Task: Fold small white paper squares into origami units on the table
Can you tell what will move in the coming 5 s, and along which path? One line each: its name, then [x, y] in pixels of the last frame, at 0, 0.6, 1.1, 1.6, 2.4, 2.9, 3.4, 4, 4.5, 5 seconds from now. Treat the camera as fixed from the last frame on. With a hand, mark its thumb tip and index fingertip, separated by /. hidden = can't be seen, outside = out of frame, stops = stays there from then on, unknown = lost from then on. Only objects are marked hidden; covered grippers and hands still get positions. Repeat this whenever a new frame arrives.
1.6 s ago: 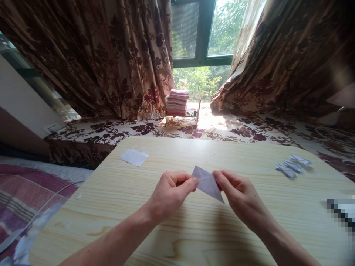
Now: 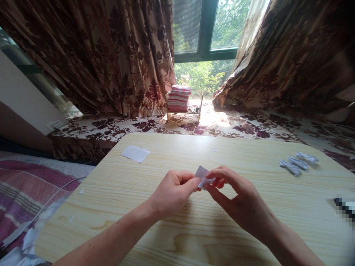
creased white origami paper: [203, 176] [205, 178] [205, 182] [211, 215] [197, 228] [190, 230] [201, 230] [194, 211] [195, 208] [195, 208]
left hand: [204, 179]/[209, 192] [205, 180]/[204, 193] [203, 181]/[202, 193] [212, 213]/[201, 230] [197, 219]/[197, 203] [193, 209]/[192, 195] [198, 223]/[198, 209] [202, 225]/[199, 205] [194, 221]/[192, 203] [193, 214]/[191, 198]
right hand: [209, 185]/[207, 181] [210, 180]/[210, 187] [214, 174]/[219, 194] [220, 207]/[219, 227] [191, 218]/[191, 200] unknown

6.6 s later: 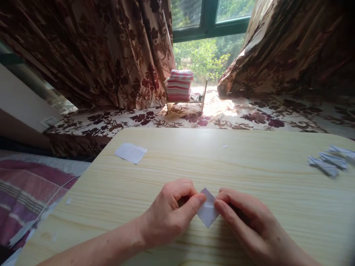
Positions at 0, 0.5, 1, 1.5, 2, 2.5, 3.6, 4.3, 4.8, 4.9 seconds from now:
creased white origami paper: [208, 208] [217, 225] [216, 202] [219, 192] [216, 194] [208, 198] [216, 193] [213, 203] [205, 193] [207, 194]
left hand: [205, 197]/[196, 215] [211, 214]/[204, 233] [205, 193]/[200, 209] [215, 188]/[211, 202] [200, 181]/[205, 208] [216, 193]/[213, 200] [208, 198]/[217, 182] [208, 188]/[211, 200] [205, 181]/[212, 181] [206, 182]/[213, 182]
right hand: [217, 207]/[221, 225] [215, 205]/[222, 224] [222, 196]/[220, 211] [227, 186]/[228, 204] [227, 188]/[223, 188] [217, 206]/[212, 195] [221, 202]/[207, 194] [220, 199]/[210, 198] [211, 210]/[210, 196] [209, 206]/[209, 195]

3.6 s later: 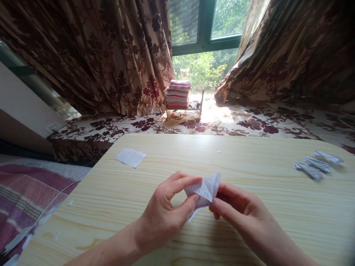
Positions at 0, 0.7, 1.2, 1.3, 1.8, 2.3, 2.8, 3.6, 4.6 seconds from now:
creased white origami paper: [204, 193] [202, 201] [195, 193] [197, 194] [197, 193] [193, 188] [193, 184] [204, 212] [200, 217]
left hand: [197, 197]/[206, 183] [197, 188]/[200, 199] [195, 182]/[201, 182] [196, 183]/[203, 183] [191, 180]/[197, 188] [189, 180]/[191, 185] [185, 177]/[191, 181] [193, 185]/[196, 194] [188, 195]/[190, 199]
right hand: [207, 200]/[197, 193] [207, 197]/[200, 198] [199, 208]/[199, 195] [199, 205]/[199, 194] [205, 203]/[198, 189] [206, 205]/[200, 191] [212, 214]/[200, 215] [211, 195]/[209, 199] [209, 209]/[203, 199]

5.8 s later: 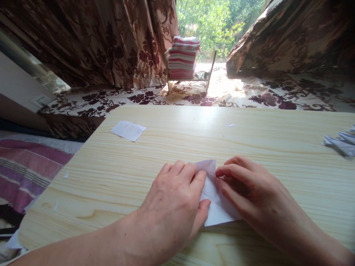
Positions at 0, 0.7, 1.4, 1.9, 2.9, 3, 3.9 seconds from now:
left hand: [205, 198]/[205, 185] [206, 198]/[209, 180] [206, 198]/[208, 186] [206, 197]/[206, 184] [207, 202]/[214, 189] [208, 200]/[215, 190] [204, 163]/[205, 171]
right hand: [220, 179]/[214, 182] [217, 183]/[211, 186] [222, 178]/[215, 183] [220, 176]/[217, 182] [224, 173]/[222, 185] [223, 174]/[222, 184] [233, 198]/[216, 193]

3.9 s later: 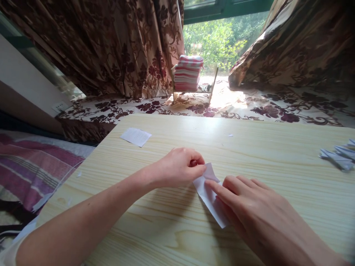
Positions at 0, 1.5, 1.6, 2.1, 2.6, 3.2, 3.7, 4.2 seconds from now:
creased white origami paper: [211, 194] [212, 195] [212, 195] [220, 197] [220, 207] [220, 207] [217, 206] [216, 205]
left hand: [203, 168]/[205, 176] [202, 173]/[206, 182] [203, 172]/[206, 179] [222, 219]/[219, 211] [213, 217]/[212, 219] [212, 219]/[216, 207] [207, 205]/[220, 189] [207, 196]/[217, 187]
right hand: [230, 203]/[214, 197] [222, 197]/[220, 193] [222, 197]/[218, 191] [222, 195]/[219, 190] [224, 185]/[232, 201] [224, 189]/[234, 207] [221, 192]/[228, 205] [222, 189]/[224, 198]

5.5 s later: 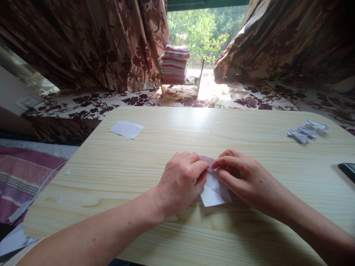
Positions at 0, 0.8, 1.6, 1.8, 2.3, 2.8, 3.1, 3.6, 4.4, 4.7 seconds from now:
left hand: [204, 170]/[206, 175] [203, 158]/[208, 152] [203, 161]/[206, 167] [205, 162]/[208, 170] [203, 166]/[209, 169] [204, 165]/[207, 171] [206, 165]/[205, 170] [207, 166]/[206, 171] [204, 163]/[207, 171] [202, 164]/[206, 170]
right hand: [218, 170]/[213, 175] [216, 169]/[213, 172] [222, 178]/[218, 178] [221, 185]/[216, 186] [221, 181]/[214, 173] [220, 180]/[213, 176] [220, 180]/[213, 177] [221, 183]/[211, 175] [224, 190]/[217, 186] [220, 187]/[209, 178]

